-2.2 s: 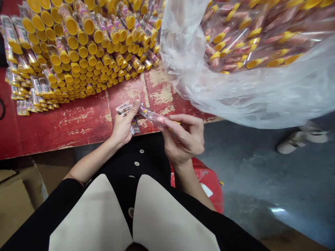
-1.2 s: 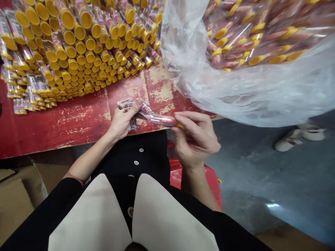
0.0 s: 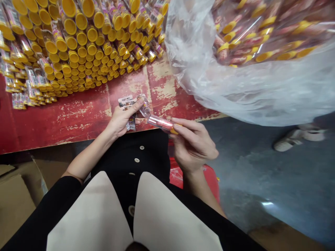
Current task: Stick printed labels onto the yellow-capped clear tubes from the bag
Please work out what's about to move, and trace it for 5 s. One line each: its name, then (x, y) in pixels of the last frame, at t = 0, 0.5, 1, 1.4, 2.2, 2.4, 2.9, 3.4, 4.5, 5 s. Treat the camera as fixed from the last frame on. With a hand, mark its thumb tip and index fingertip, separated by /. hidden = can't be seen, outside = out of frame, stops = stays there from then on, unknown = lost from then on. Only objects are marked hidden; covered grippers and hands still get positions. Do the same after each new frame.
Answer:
bunch of printed labels: (128, 107) (130, 110) (132, 111) (133, 112) (114, 103) (107, 103) (122, 103) (123, 109) (127, 105) (138, 101)
yellow-capped clear tube: (162, 124) (160, 120) (154, 116) (155, 114) outside hidden hidden hidden hidden hidden
yellow-capped clear tube: hidden hidden hidden hidden hidden hidden hidden (159, 99) (159, 109) (160, 102)
left hand: (147, 99)/(142, 102) (152, 107)/(146, 105) (155, 113)/(149, 108) (150, 105)/(151, 111) (115, 88)/(118, 85) (114, 88)/(115, 88) (129, 84)/(131, 89) (132, 91)/(134, 97) (135, 83)/(134, 98) (156, 86)/(145, 94)
right hand: (169, 135)/(173, 127) (161, 135)/(166, 129) (158, 127)/(162, 111) (161, 120)/(164, 111) (140, 0)/outside (194, 8)/(189, 1) (172, 70)/(179, 70) (145, 97)/(145, 98) (157, 116)/(161, 103) (168, 117)/(172, 93)

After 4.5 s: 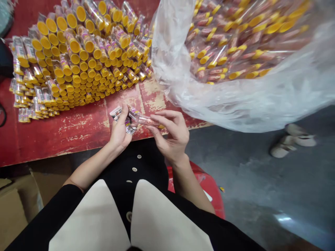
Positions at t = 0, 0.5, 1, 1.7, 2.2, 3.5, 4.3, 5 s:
bunch of printed labels: (122, 119) (131, 116) (125, 119) (111, 112) (118, 116) (120, 119) (119, 118) (125, 118)
yellow-capped clear tube: (149, 122) (149, 116) (143, 116) (117, 65) hidden hidden hidden hidden
yellow-capped clear tube: hidden hidden hidden hidden hidden (148, 114) (149, 121) (145, 121)
left hand: (128, 101)/(128, 113) (144, 104)/(137, 110) (144, 115)/(138, 118) (112, 96)/(116, 96) (125, 104)/(123, 106) (131, 105)/(123, 116) (135, 109)/(130, 112) (143, 119)/(137, 121)
right hand: (148, 128)/(149, 118) (156, 129)/(156, 110) (151, 123)/(151, 116) (127, 73)/(124, 66) unknown

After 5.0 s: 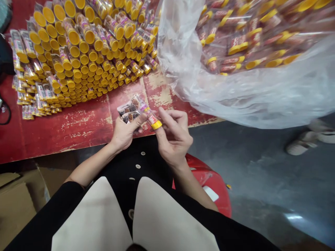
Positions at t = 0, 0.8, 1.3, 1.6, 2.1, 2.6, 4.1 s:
bunch of printed labels: (128, 113) (120, 112) (118, 109) (132, 107) (121, 106) (118, 110) (123, 114)
yellow-capped clear tube: (150, 116) (133, 69) hidden hidden hidden hidden hidden
yellow-capped clear tube: hidden hidden hidden hidden (150, 103) (145, 109) (152, 140)
left hand: (148, 114)/(142, 116) (124, 95)/(130, 98) (123, 96)/(122, 103) (141, 93)/(133, 101) (133, 93)/(127, 102) (127, 94)/(125, 104) (125, 96)/(128, 99)
right hand: (156, 127)/(160, 111) (140, 73)/(139, 67) (206, 47)/(205, 47) (197, 60)/(205, 51) (157, 95)/(154, 93) (151, 107)/(146, 98) (148, 138)/(145, 122)

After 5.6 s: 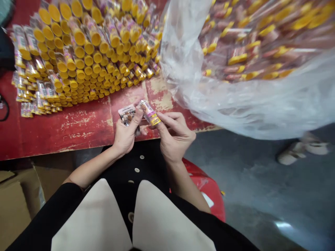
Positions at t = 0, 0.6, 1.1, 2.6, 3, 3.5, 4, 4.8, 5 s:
bunch of printed labels: (128, 116) (110, 114) (128, 114) (124, 116) (126, 116) (127, 116) (133, 118) (61, 130) (66, 129)
yellow-capped clear tube: hidden hidden hidden (161, 122) (169, 123) (158, 121) (156, 120) (36, 84) (35, 83)
left hand: (144, 109)/(142, 108) (117, 99)/(117, 102) (137, 100)/(133, 108) (138, 104)/(136, 109) (137, 103)/(137, 110) (142, 106)/(138, 110) (155, 121)/(144, 115) (55, 119)/(56, 116) (64, 119)/(64, 116)
right hand: (157, 121)/(156, 112) (184, 48)/(182, 40) (231, 56)/(216, 63) (154, 125)/(160, 114) (165, 128)/(177, 119) (164, 134)/(164, 121) (161, 128)/(162, 119) (45, 94)/(47, 93) (68, 119)/(71, 115)

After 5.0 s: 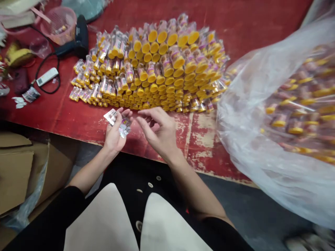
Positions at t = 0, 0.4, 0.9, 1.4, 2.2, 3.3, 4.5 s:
bunch of printed labels: (117, 122) (169, 129) (206, 133) (187, 133) (191, 137) (178, 139) (175, 136)
yellow-capped clear tube: hidden hidden hidden (236, 150) (237, 165) (225, 160) (208, 164)
left hand: (121, 112)/(123, 109) (193, 126)/(177, 125) (230, 134)/(207, 134) (213, 129)/(192, 133) (222, 139)/(200, 138) (193, 131)/(195, 133) (194, 127)/(186, 132)
right hand: (136, 115)/(137, 113) (195, 133)/(190, 137) outside/(308, 109) (230, 151)/(222, 142) (223, 165)/(246, 159) (224, 165)/(235, 161) (214, 163)/(212, 154)

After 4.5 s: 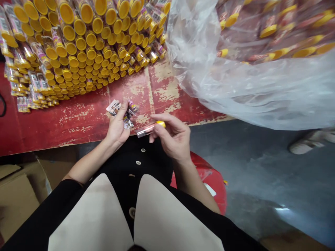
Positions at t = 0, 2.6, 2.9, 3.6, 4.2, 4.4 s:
bunch of printed labels: (120, 113) (53, 105) (114, 100) (113, 105) (120, 107) (118, 109)
yellow-capped clear tube: hidden hidden hidden (150, 105) (157, 112) (150, 117)
left hand: (130, 96)/(129, 104) (58, 93)/(62, 88) (122, 81)/(119, 88) (125, 91)/(120, 104) (137, 97)/(132, 103) (136, 102)/(133, 101)
right hand: (154, 126)/(152, 117) outside (184, 50)/(183, 57) (137, 99)/(138, 99) (155, 118)/(150, 109) (150, 125)/(156, 108)

